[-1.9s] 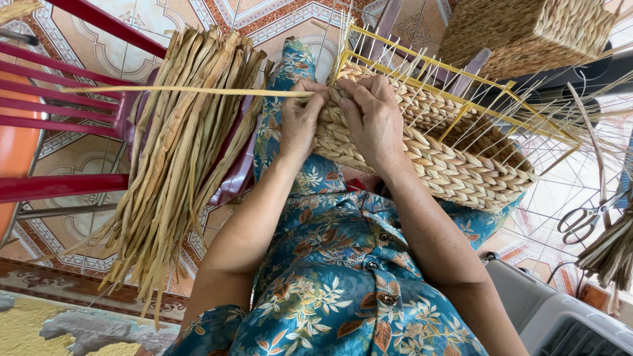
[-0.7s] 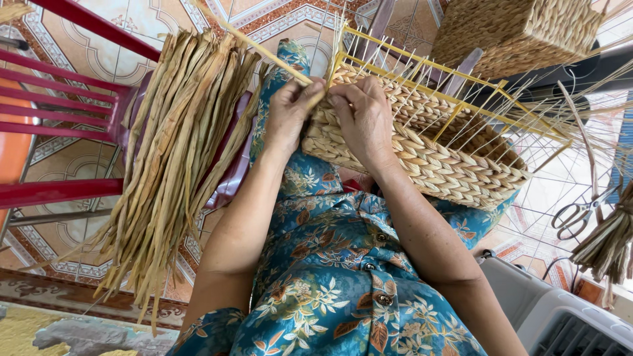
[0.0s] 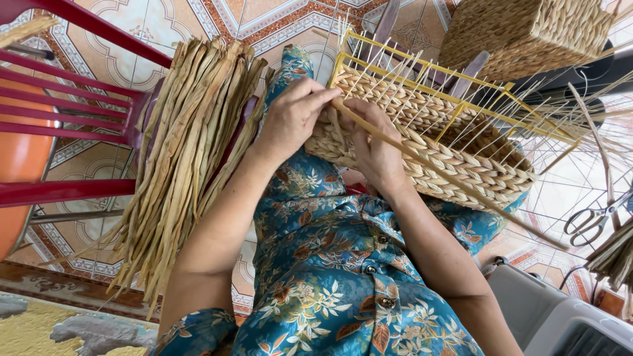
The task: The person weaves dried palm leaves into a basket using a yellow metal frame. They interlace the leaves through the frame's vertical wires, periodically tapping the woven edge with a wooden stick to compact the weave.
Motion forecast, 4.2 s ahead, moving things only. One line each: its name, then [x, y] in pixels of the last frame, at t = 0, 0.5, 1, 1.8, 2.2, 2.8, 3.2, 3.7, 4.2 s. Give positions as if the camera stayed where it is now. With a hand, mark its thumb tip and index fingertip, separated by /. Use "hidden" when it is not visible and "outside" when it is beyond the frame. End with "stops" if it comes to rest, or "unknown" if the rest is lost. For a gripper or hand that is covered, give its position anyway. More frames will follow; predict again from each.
woven basket on yellow metal frame: [425, 129] [429, 130] [430, 131] [431, 131] [430, 130] [430, 130] [432, 131] [427, 131] [408, 129]
thin dried palm leaf strip: [445, 176] [433, 153] [438, 138] [480, 140] [398, 89] [388, 128] [395, 133] [383, 132] [379, 133]
short thick dried palm leaf strip: hidden [340, 135] [367, 156] [371, 161] [353, 171] [366, 163] [348, 125] [356, 131] [361, 157]
left hand: [329, 105]/[340, 93] [334, 107]/[341, 97] [344, 104]/[349, 100] [350, 96]/[348, 93] [345, 95]/[343, 94] [355, 94]/[359, 97] [353, 88]/[355, 87] [339, 76]/[354, 67] [201, 107]/[190, 107]
right hand: [356, 121]/[350, 104] [345, 130]/[349, 117] [359, 105]/[357, 101] [369, 108]/[370, 88] [352, 110]/[354, 105] [375, 123]/[384, 123] [329, 134]/[363, 135] [351, 138]/[367, 136] [404, 157]/[406, 150]

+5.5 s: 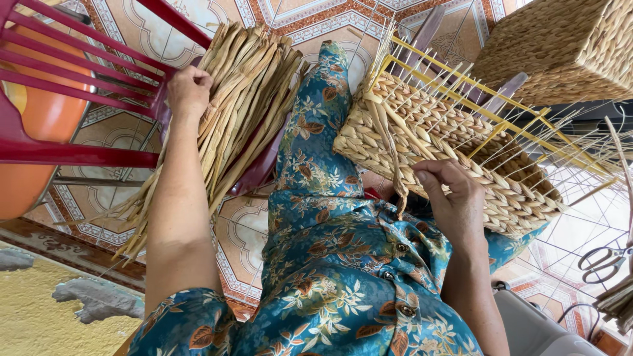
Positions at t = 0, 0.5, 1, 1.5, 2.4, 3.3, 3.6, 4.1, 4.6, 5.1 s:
woven basket on yellow metal frame: [450, 140] [452, 145] [462, 150] [473, 149] [476, 145] [473, 145] [474, 148] [472, 144] stops
thin dried palm leaf strip: [410, 136] [410, 136] [410, 136] [410, 136] hidden [470, 156] [531, 179] stops
long wide dried palm leaf strip: hidden [208, 41] [384, 128] [553, 261] [485, 193] [489, 193] [496, 193] [520, 208] stops
short thick dried palm leaf strip: [393, 156] [393, 156] [393, 156] [393, 156] [393, 156] [392, 138] [396, 135] [421, 121] [513, 169] [497, 130]
left hand: [211, 80]/[209, 81] [194, 53]/[199, 58] [332, 139]/[333, 147] [383, 111]/[383, 102] [385, 116]/[385, 109] [401, 102]/[396, 96] [399, 106]/[396, 101] [395, 119]/[398, 123] [396, 111]/[391, 116] [400, 112]/[403, 108]
right hand: [421, 175]/[419, 168] [407, 170]/[404, 163] [420, 151]/[420, 120] [605, 212]/[608, 203] [408, 116]/[413, 111] [381, 145]/[407, 141] [392, 129]/[403, 134] [414, 118]/[416, 115] [435, 119]/[430, 112] [422, 116]/[422, 112]

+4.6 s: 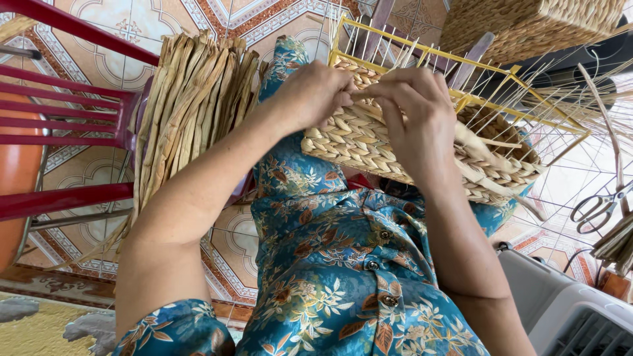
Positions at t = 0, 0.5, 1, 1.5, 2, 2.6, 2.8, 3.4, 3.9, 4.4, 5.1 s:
thin dried palm leaf strip: [485, 141] [485, 141] [485, 141] [485, 141] [376, 132] [502, 138] [419, 41] [451, 48] [408, 90] [488, 161] [462, 145]
long wide dried palm leaf strip: [470, 175] [470, 175] [470, 175] [470, 175] [447, 218] [507, 152] [486, 62] [509, 70] [514, 110] [496, 174] [475, 169]
short thick dried palm leaf strip: [465, 136] [448, 96] [452, 123] [449, 145] [446, 141] [424, 157] [416, 163] [397, 178] [365, 171] [374, 173] [374, 173]
left hand: [347, 95]/[344, 101] [348, 96]/[350, 91] [356, 90]/[351, 93] [357, 95]/[360, 97] [355, 94]/[350, 74] [368, 105]/[364, 104] [363, 94]/[356, 91] [359, 97]/[357, 91] [364, 94]/[365, 97] [370, 105]/[372, 104] [376, 90]/[373, 81]
right hand: [380, 98]/[373, 92] [372, 96]/[372, 91] [359, 109]/[360, 104] [372, 111]/[384, 107] [360, 141]/[383, 124] [405, 110]/[404, 101] [394, 122]/[390, 108] [376, 107]/[378, 103] [374, 121]/[376, 116] [393, 128]/[417, 118] [361, 123]/[381, 136]

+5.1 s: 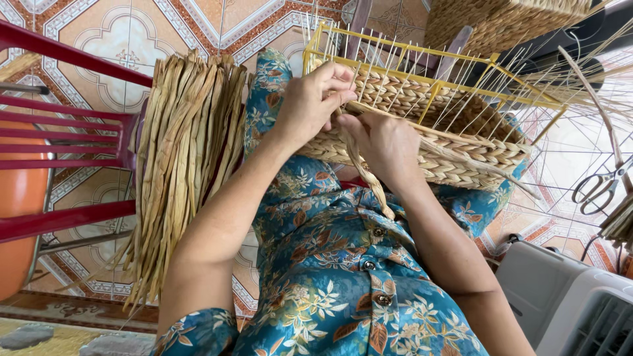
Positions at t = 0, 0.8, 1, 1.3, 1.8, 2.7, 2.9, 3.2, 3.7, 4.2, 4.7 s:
thin dried palm leaf strip: [435, 133] hidden hidden hidden hidden [401, 176] [364, 135] [389, 105] [435, 49] [457, 102] hidden
long wide dried palm leaf strip: [445, 154] [407, 188] [397, 197] [397, 197] [397, 197] [397, 197] [373, 144] [383, 128] [492, 65] [480, 98] [488, 186]
short thick dried palm leaf strip: [362, 170] [452, 95] [447, 76] [419, 60] [391, 51] [409, 125] [431, 130] [401, 171] stops
left hand: [353, 90]/[349, 82] [350, 109]/[351, 104] [351, 104]/[347, 99] [350, 104]/[354, 89] [353, 105]/[351, 101] [345, 84]/[345, 76] [361, 99]/[358, 87] [358, 103]/[361, 103] [362, 104]/[358, 101] [372, 100]/[368, 106] [370, 100]/[375, 102]
right hand: [343, 123]/[364, 134] [368, 100]/[372, 99] [373, 117]/[371, 113] [378, 92]/[383, 93] [405, 104]/[390, 100] [389, 135]/[401, 130] [358, 153]/[377, 139] [382, 132]/[387, 131] [386, 121]/[384, 107] [375, 132]/[385, 117] [397, 135]/[421, 137]

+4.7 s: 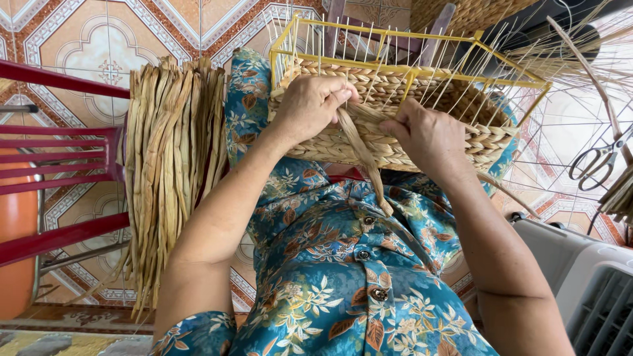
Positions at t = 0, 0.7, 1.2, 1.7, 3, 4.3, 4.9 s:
long wide dried palm leaf strip: [475, 173] [391, 144] [391, 144] [391, 144] [455, 51] [459, 128] hidden
short thick dried palm leaf strip: [368, 160] [435, 116] [414, 65] [412, 113] hidden [372, 166] [413, 100]
left hand: [351, 93]/[357, 94] [358, 105]/[357, 105] [351, 96]/[350, 99] [363, 104]/[372, 103] [376, 97]/[364, 96] [364, 99]/[360, 92] [390, 107]/[384, 101]
right hand: [383, 126]/[407, 125] [392, 114]/[401, 109] [374, 97]/[371, 92] [403, 123]/[420, 117] [402, 113]/[400, 104] [413, 125]/[429, 121] [415, 103]/[423, 103]

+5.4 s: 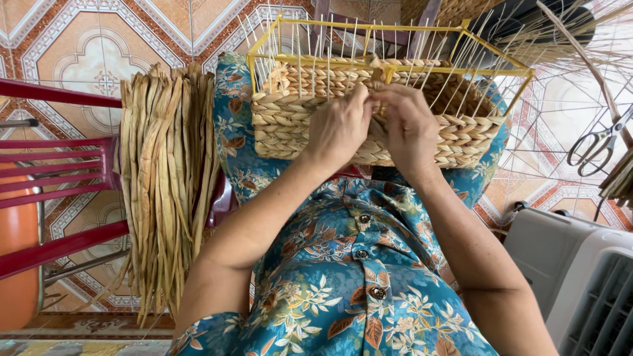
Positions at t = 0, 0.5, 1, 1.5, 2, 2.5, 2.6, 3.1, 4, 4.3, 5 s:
long wide dried palm leaf strip: hidden [416, 167] [416, 167] [397, 141] [513, 68] [482, 46] [475, 61] [467, 129] [504, 157] stops
short thick dried palm leaf strip: [378, 71] [399, 81] [406, 119] [422, 114] [408, 126] [394, 139] [396, 139] [404, 143] [420, 91] [401, 89] [426, 116]
left hand: [371, 99]/[363, 101] [372, 95]/[372, 104] [375, 102]/[374, 104] [350, 122]/[377, 103] [388, 104]/[385, 102] [376, 104]/[376, 101] [382, 100]/[383, 99] [395, 103]/[402, 96] [389, 100]/[387, 103] [384, 101]/[387, 103] [400, 99]/[406, 101]
right hand: [391, 105]/[380, 95] [398, 90]/[390, 80] [427, 125]/[436, 118] [399, 148]/[407, 127] [420, 119]/[418, 112] [395, 111]/[393, 104] [390, 123]/[390, 115] [415, 117]/[429, 112] [434, 101]/[426, 91] [411, 95]/[411, 96] [428, 114]/[434, 110]

